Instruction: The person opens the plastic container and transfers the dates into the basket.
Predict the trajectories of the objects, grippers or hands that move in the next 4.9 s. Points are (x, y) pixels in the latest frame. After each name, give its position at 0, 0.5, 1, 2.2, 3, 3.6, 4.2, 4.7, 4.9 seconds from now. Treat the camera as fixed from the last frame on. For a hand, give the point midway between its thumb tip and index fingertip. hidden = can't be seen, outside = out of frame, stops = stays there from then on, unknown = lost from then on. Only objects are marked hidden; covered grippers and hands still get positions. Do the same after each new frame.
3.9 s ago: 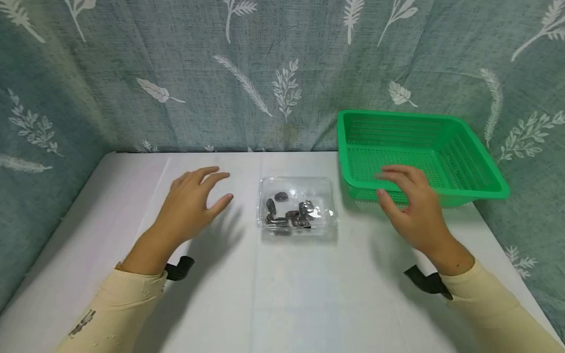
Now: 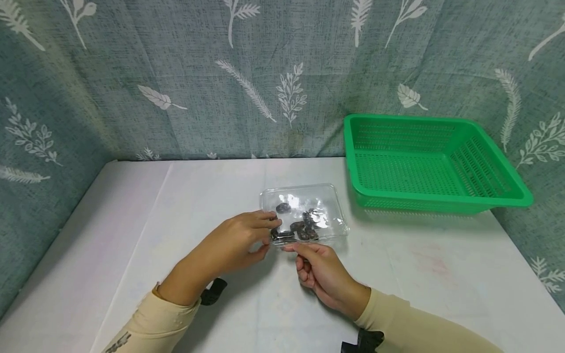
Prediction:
left hand: (259, 244) (256, 244) (257, 244) (267, 234) (256, 239) (253, 191) (254, 176) (256, 186) (255, 190)
right hand: (281, 247) (280, 246) (281, 246) (281, 248) (280, 249) (274, 255) stops

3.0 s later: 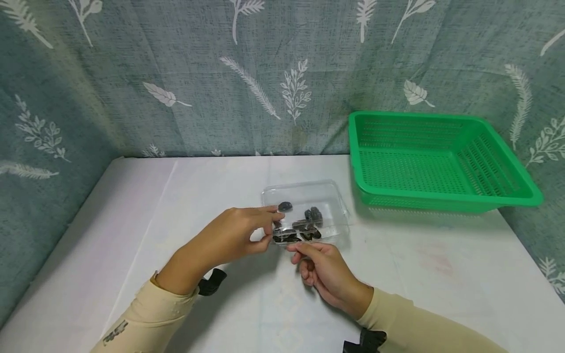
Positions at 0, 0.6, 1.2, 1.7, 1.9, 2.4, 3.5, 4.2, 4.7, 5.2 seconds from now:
dark brown date: (316, 216) (316, 216) (316, 216) (316, 216) (316, 216) (316, 216) (316, 216) (316, 216) (316, 216) (284, 229)
left hand: (259, 236) (256, 189) (257, 173) (259, 184) (259, 188) (255, 195) (257, 205) stops
right hand: (283, 246) (277, 252) (277, 256) (277, 255) (276, 256) (274, 256) (270, 290) (297, 213) (301, 217) (301, 226)

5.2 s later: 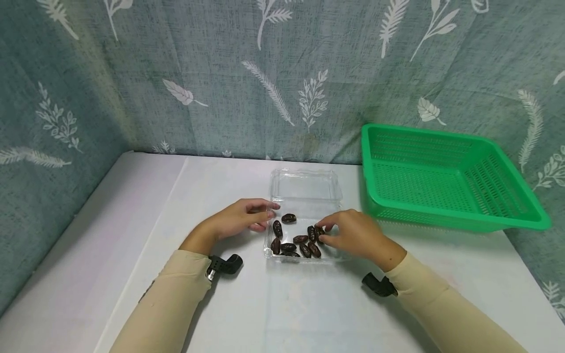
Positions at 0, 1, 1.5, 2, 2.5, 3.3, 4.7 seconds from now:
dark brown date: (320, 234) (321, 229) (324, 223) (346, 207) (390, 174) (397, 179) (390, 197)
right hand: (311, 232) (312, 230) (316, 222) (339, 209) (381, 176) (387, 180) (383, 197)

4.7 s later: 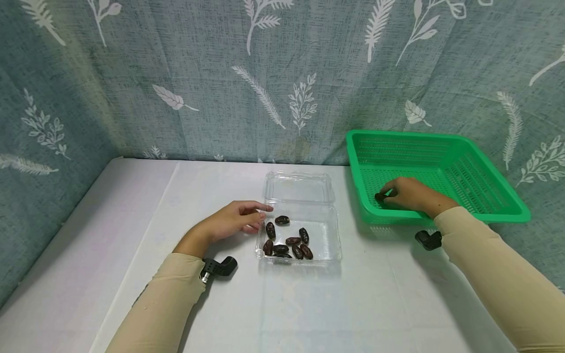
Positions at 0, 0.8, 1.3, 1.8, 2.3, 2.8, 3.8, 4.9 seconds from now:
dark brown date: (281, 249) (281, 249) (281, 249) (281, 249) (280, 249) (280, 248) (284, 243) (345, 174)
right hand: (373, 197) (348, 178) (294, 209) (271, 236) (271, 247) (274, 247) (277, 241) (339, 176)

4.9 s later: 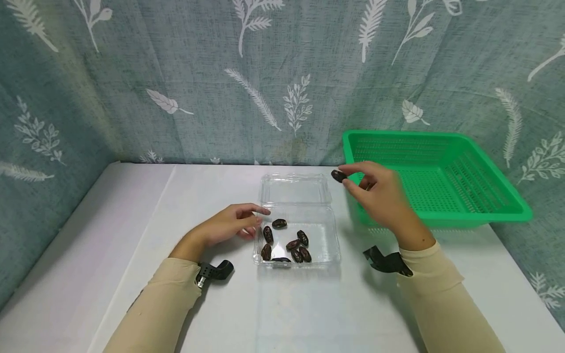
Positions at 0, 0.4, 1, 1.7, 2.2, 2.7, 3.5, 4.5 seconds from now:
dark brown date: (339, 176) (370, 170) (374, 182) (380, 198) (380, 203) stops
right hand: (334, 177) (362, 169) (366, 180) (370, 193) (368, 185) (332, 191) (269, 234) (259, 235)

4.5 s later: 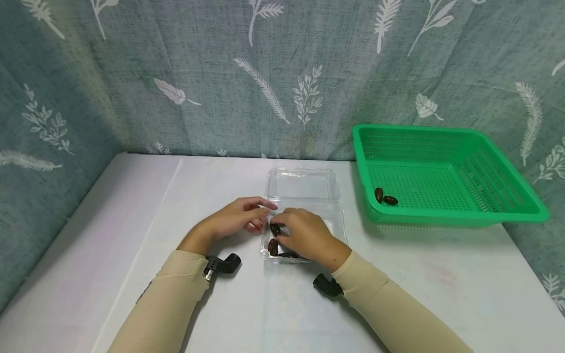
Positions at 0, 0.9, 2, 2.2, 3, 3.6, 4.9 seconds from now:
dark brown date: (275, 229) (279, 224) (327, 204) (347, 198) (395, 177) (392, 184) (391, 192)
right hand: (266, 230) (269, 224) (321, 204) (342, 199) (388, 178) (382, 184) (372, 165)

